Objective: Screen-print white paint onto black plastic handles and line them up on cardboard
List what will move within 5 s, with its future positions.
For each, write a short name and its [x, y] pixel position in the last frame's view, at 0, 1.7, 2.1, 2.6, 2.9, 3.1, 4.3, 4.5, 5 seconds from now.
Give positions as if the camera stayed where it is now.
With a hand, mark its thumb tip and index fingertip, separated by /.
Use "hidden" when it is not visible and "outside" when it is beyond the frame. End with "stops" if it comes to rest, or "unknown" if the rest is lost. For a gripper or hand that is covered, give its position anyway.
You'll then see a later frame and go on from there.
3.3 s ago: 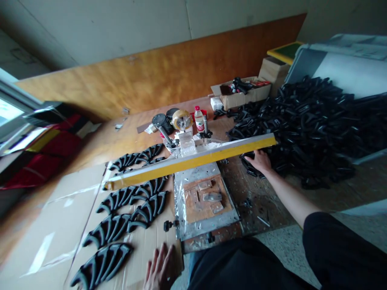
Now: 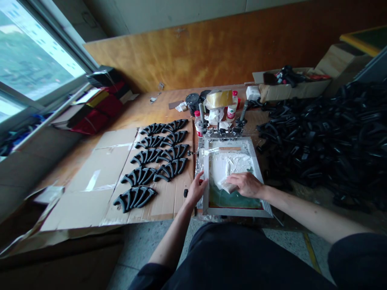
aluminium printing screen with yellow edge: [233, 176] [261, 129] [261, 129] [261, 128] [249, 156] [237, 177] [236, 176] [248, 153] [259, 131]
paint-covered squeegee: [228, 184] [224, 119] [224, 119] [224, 119] [224, 119] [224, 119] [224, 149] [223, 120] [223, 120]
black plastic handle: hidden [266, 172] [266, 171] [222, 176] hidden hidden hidden [227, 177] [212, 181]
right hand: [231, 183]/[224, 182] [271, 178]/[270, 177] [270, 176]/[269, 174] [223, 177]/[226, 175] [228, 172]/[231, 169] unknown

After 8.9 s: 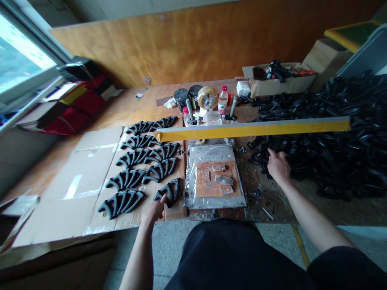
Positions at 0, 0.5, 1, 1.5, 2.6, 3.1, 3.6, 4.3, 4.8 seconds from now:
aluminium printing screen with yellow edge: [245, 130] [245, 130] [224, 174] [224, 173] [251, 129] [250, 125] [250, 125] [232, 170] [226, 172]
paint-covered squeegee: [213, 118] [213, 118] [213, 118] [220, 184] [212, 117] [212, 117] [212, 117] [212, 117] [213, 172]
roll of packing tape: [207, 98] [207, 98] [209, 94] [209, 94] [207, 98] [207, 98] [207, 98] [207, 90] [210, 94]
black plastic handle: [269, 165] [217, 173] hidden hidden [217, 173] [160, 196] [158, 198] [155, 201] [155, 201]
black plastic handle: hidden hidden hidden hidden hidden [247, 167] [222, 173] hidden hidden
left hand: [168, 195]/[167, 206] [172, 132]/[192, 143] [197, 181]/[194, 173] [197, 181]/[195, 175] [180, 145]/[192, 144] [167, 195]/[172, 199] unknown
right hand: [271, 157]/[270, 150] [226, 178]/[214, 173] [239, 147]/[240, 138] [226, 183]/[221, 187] [225, 170]/[228, 170] [251, 167]/[245, 167] [227, 173]/[219, 170] [249, 150]/[244, 148] [220, 173]/[217, 174]

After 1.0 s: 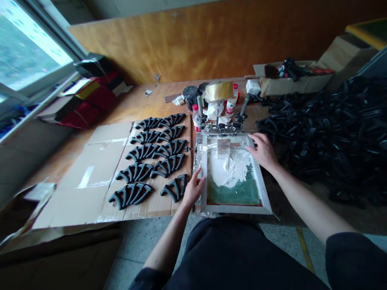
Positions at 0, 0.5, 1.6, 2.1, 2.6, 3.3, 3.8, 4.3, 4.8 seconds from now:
aluminium printing screen with yellow edge: [232, 172] [232, 172] [264, 129] [262, 125] [262, 125] [240, 169] [233, 172] [232, 172] [248, 160]
paint-covered squeegee: [223, 147] [228, 183] [223, 114] [223, 114] [223, 114] [223, 114] [222, 170] [226, 183] [223, 133]
black plastic handle: hidden hidden [224, 171] [167, 190] [166, 192] [163, 195] stops
black plastic handle: hidden hidden hidden [255, 167] [230, 172] hidden hidden hidden hidden
left hand: [205, 178]/[201, 170] [205, 178]/[202, 172] [193, 141]/[203, 141] [175, 190]/[179, 195] unknown
right hand: [248, 146]/[249, 137] [234, 182]/[228, 185] [233, 169]/[235, 169] [260, 168]/[253, 167] [235, 172]/[227, 168] [258, 150]/[254, 148] [228, 171]/[225, 173] [231, 181]/[223, 180] unknown

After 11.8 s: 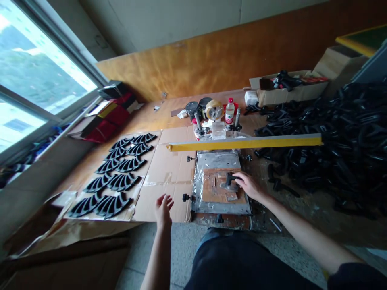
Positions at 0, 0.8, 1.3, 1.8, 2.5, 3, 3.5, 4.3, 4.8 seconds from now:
aluminium printing screen with yellow edge: [241, 143] [234, 179] [229, 179] [229, 179] [244, 142] [240, 140] [240, 140] [229, 179] [229, 180]
paint-covered squeegee: [218, 131] [218, 131] [217, 178] [219, 188] [215, 130] [215, 130] [215, 130] [218, 176] [222, 192]
black plastic handle: [232, 179] hidden hidden hidden [220, 179] [198, 187] [177, 195] stops
black plastic handle: hidden hidden hidden hidden hidden [269, 173] [219, 181] hidden hidden
left hand: [167, 196]/[166, 196] [196, 176]/[201, 174] [204, 186]/[201, 178] [204, 185]/[201, 178] [184, 147]/[195, 148] unknown
right hand: [238, 180]/[233, 176] [249, 165]/[244, 166] [222, 179]/[219, 181] [224, 189]/[220, 190] [233, 174]/[237, 175] [271, 184]/[266, 177] [226, 183]/[220, 181] [222, 178]/[221, 179] [225, 189]/[219, 189]

